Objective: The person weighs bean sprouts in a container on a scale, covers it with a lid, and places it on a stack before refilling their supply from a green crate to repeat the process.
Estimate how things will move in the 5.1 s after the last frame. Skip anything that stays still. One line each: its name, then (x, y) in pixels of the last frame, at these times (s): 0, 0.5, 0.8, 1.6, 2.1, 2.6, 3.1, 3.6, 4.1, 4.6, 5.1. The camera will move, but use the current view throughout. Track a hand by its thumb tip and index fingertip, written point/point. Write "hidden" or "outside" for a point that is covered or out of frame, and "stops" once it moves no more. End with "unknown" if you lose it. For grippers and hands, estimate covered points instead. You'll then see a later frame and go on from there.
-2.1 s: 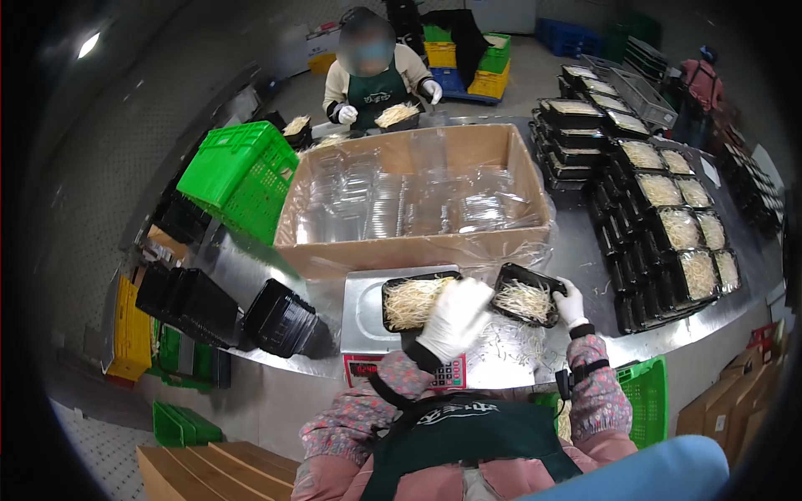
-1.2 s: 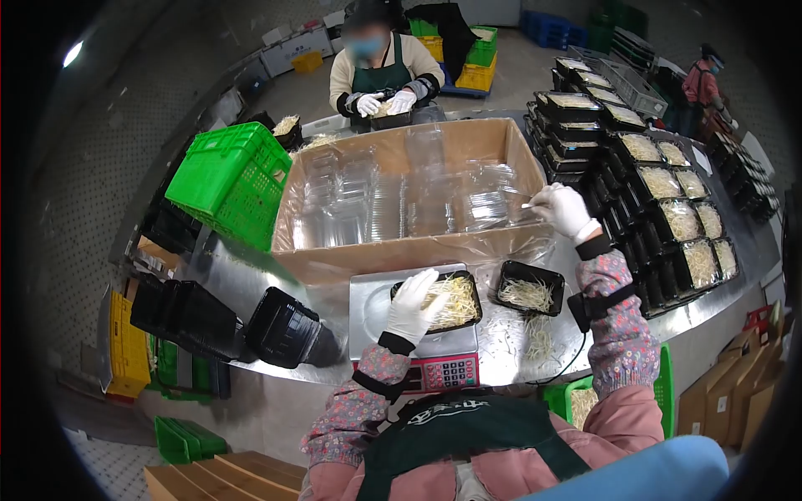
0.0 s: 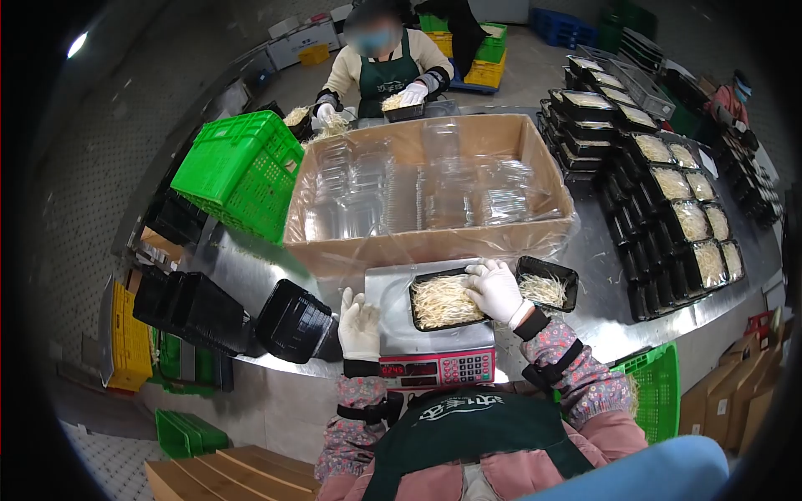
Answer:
black tray of bean sprouts: (451, 299) (458, 298) (458, 298) (451, 301) (456, 303) (508, 304) (596, 196) (584, 198) stops
clear plastic lid: (391, 288) (388, 276) (385, 274) (452, 297) (460, 303) (513, 303) (598, 195) (586, 196) stops
left hand: (355, 307)/(347, 291) (367, 299)/(353, 278) (365, 298)/(344, 276) (410, 287)/(414, 286) (415, 316)/(413, 309) (462, 309)/(455, 299) (482, 297)/(478, 282) (414, 328)/(410, 315) (499, 312)/(506, 301) (581, 374)/(589, 366) (554, 372)/(562, 365)
right hand: (469, 291)/(468, 284) (545, 289)/(545, 281) (714, 340)/(715, 326) (483, 273)/(489, 273) (491, 311)/(503, 308) (543, 300)/(549, 282) (599, 206)/(601, 210) (587, 209)/(582, 216) (700, 287)/(694, 281) (647, 492)/(649, 488) (657, 402)/(658, 395)

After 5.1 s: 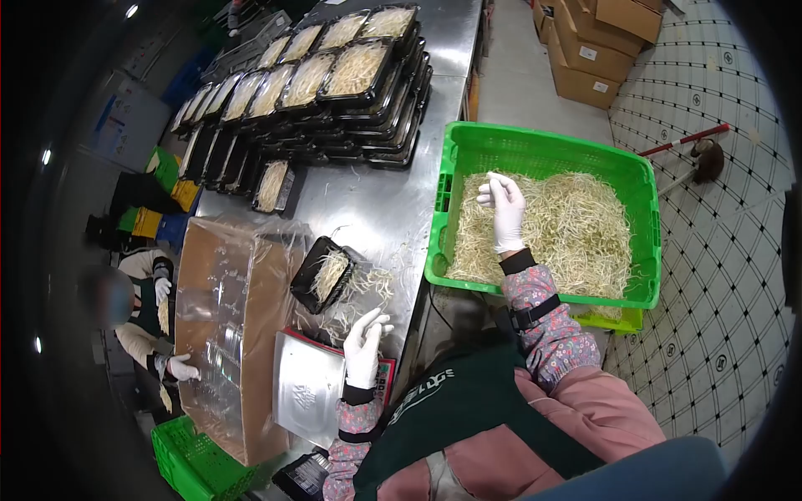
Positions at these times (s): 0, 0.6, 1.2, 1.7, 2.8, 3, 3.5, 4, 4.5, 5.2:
green crate of bean sprouts: (546, 219) (546, 219) (546, 219) (546, 219) (546, 219) (546, 219) (550, 222) (549, 239) (553, 239) (573, 247)
left hand: (378, 326)/(378, 311) (365, 369)/(363, 349) (433, 361)/(428, 359) (447, 342)/(445, 336) (441, 308)/(445, 316) (494, 312)/(496, 323) (473, 264)/(472, 269) (460, 286)/(464, 283) (457, 283)/(462, 277) (453, 278)/(457, 258)
right hand: (494, 181)/(487, 175) (430, 188)/(425, 183) (511, 177)/(507, 165) (443, 207)/(439, 200) unknown

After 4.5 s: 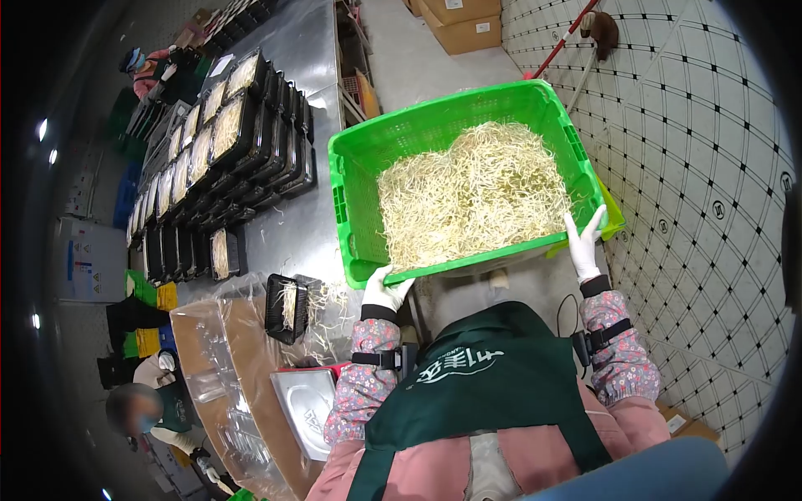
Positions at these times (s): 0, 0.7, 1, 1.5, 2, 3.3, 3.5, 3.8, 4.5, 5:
green crate of bean sprouts: (464, 185) (473, 183) (473, 183) (473, 183) (464, 172) (448, 191) stops
left hand: (388, 266)/(394, 260) (345, 262)/(351, 244) (508, 267)/(495, 210) (605, 332)/(617, 309) (399, 228)/(386, 213) (318, 250)/(316, 238) (344, 242)/(330, 222) (404, 219)/(383, 180) (415, 229)/(405, 201) (405, 216)/(413, 194)
right hand: (566, 218)/(602, 205) (738, 113)/(722, 87) unknown

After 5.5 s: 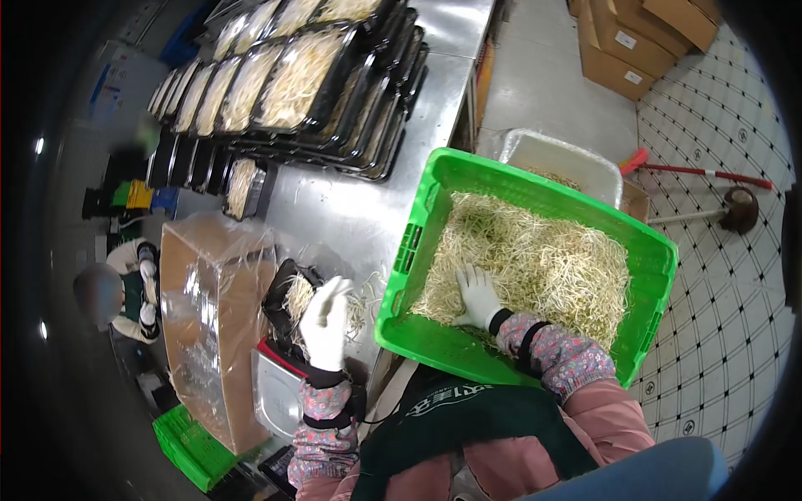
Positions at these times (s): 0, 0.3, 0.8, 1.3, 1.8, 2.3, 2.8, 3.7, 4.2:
black tray of bean sprouts: (291, 297) (291, 297) (292, 295) (277, 325) (307, 374) (268, 412) (265, 412) (268, 404) (268, 404)
handful of bean sprouts: hidden (455, 274) (455, 271) (471, 287) (305, 407) (256, 422) (252, 433) stops
small bunch of bean sprouts: hidden hidden hidden hidden hidden hidden hidden (295, 313) (215, 432)
left hand: (342, 300)/(336, 280) (275, 343)/(252, 339) (279, 324)/(284, 323) (260, 351)/(248, 343) (300, 389)/(274, 373) (265, 429)/(251, 425) (266, 421)/(249, 413) (249, 452)/(238, 442) (252, 452)/(245, 440)
right hand: (457, 322)/(462, 270) (455, 303)/(454, 264) (457, 293)/(458, 265) (477, 298)/(471, 265) (308, 379)/(299, 370) (271, 421)/(263, 419) (273, 414)/(245, 403) (291, 309)/(293, 303) (219, 429)/(216, 425)

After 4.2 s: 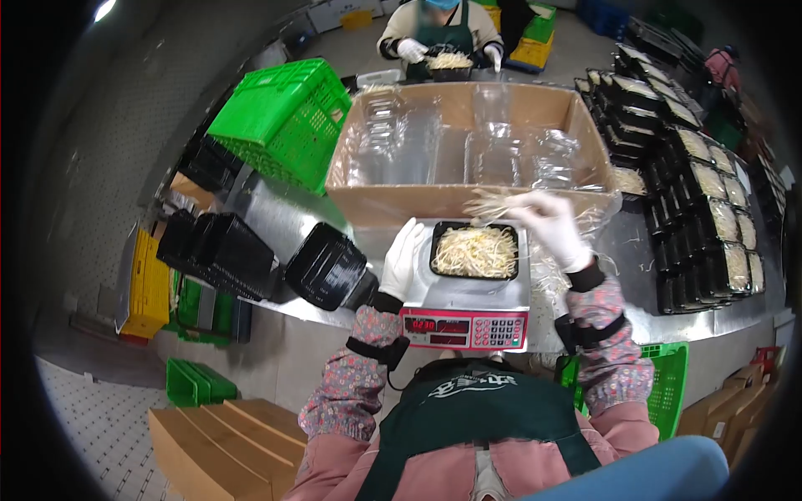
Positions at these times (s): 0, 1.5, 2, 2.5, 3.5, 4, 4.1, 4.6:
clear plastic lid: hidden hidden hidden hidden (538, 143) (467, 244) (470, 248) (475, 253)
left hand: (409, 238)/(414, 222) (463, 258)/(460, 223) (480, 262)/(480, 230) (490, 255)/(490, 234) (401, 198)/(422, 186) (432, 243)/(425, 215) (430, 236)/(426, 216) (436, 240)/(437, 236)
right hand: (514, 217)/(511, 209) (572, 258)/(580, 249) (471, 247)/(489, 225) (580, 197)/(578, 190) (578, 162)/(573, 150) (511, 240)/(512, 208) (502, 235)/(506, 212) (502, 229)/(503, 234)

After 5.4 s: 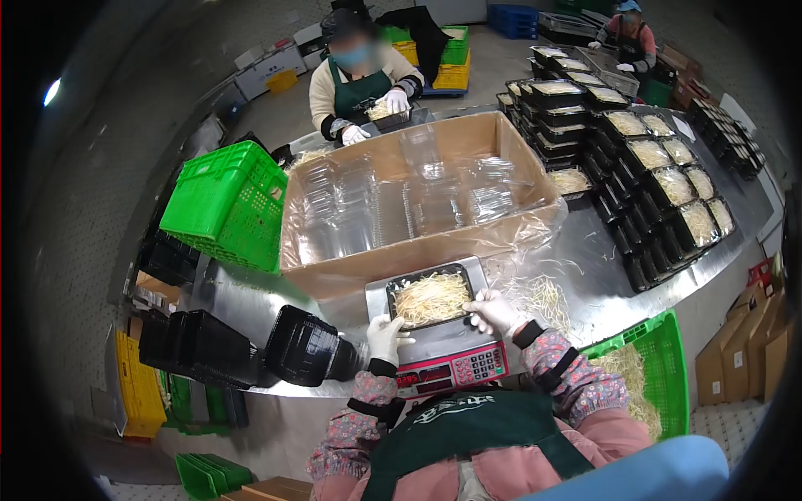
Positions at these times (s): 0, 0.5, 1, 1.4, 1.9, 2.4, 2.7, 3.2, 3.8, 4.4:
black tray of bean sprouts: (431, 298) (428, 296) (476, 304) (586, 167) (570, 170) stops
clear plastic lid: (431, 297) (428, 295) (477, 302) (586, 166) (570, 169) stops
green crate of bean sprouts: (620, 382) (620, 382) (620, 382) (620, 382) (620, 382) (620, 382) (620, 382) (620, 382) (647, 428) (624, 419)
empty black plastic tray: hidden hidden (300, 346) (300, 346) (300, 346) (302, 345) (300, 340) (290, 319) (568, 315) (578, 324)
handful of bean sprouts: (431, 299) (432, 295) (478, 303) (587, 166) (570, 170) stops
left hand: (400, 317)/(394, 321) (414, 318)/(436, 327) (428, 317)/(437, 327) (420, 315)/(428, 318) (368, 351)/(371, 346) (286, 356)/(279, 351) (303, 354)/(301, 347) (298, 332)/(285, 338) (557, 328)/(565, 313) (632, 432)/(648, 415)
right hand: (467, 304)/(478, 306) (389, 293)/(393, 267) (489, 278)/(486, 280) (599, 176)/(595, 182) (580, 176)/(576, 184) (600, 230)/(598, 228) (618, 282)/(617, 277) (640, 375)/(640, 365) (669, 495)/(673, 489) (649, 460)/(662, 455)

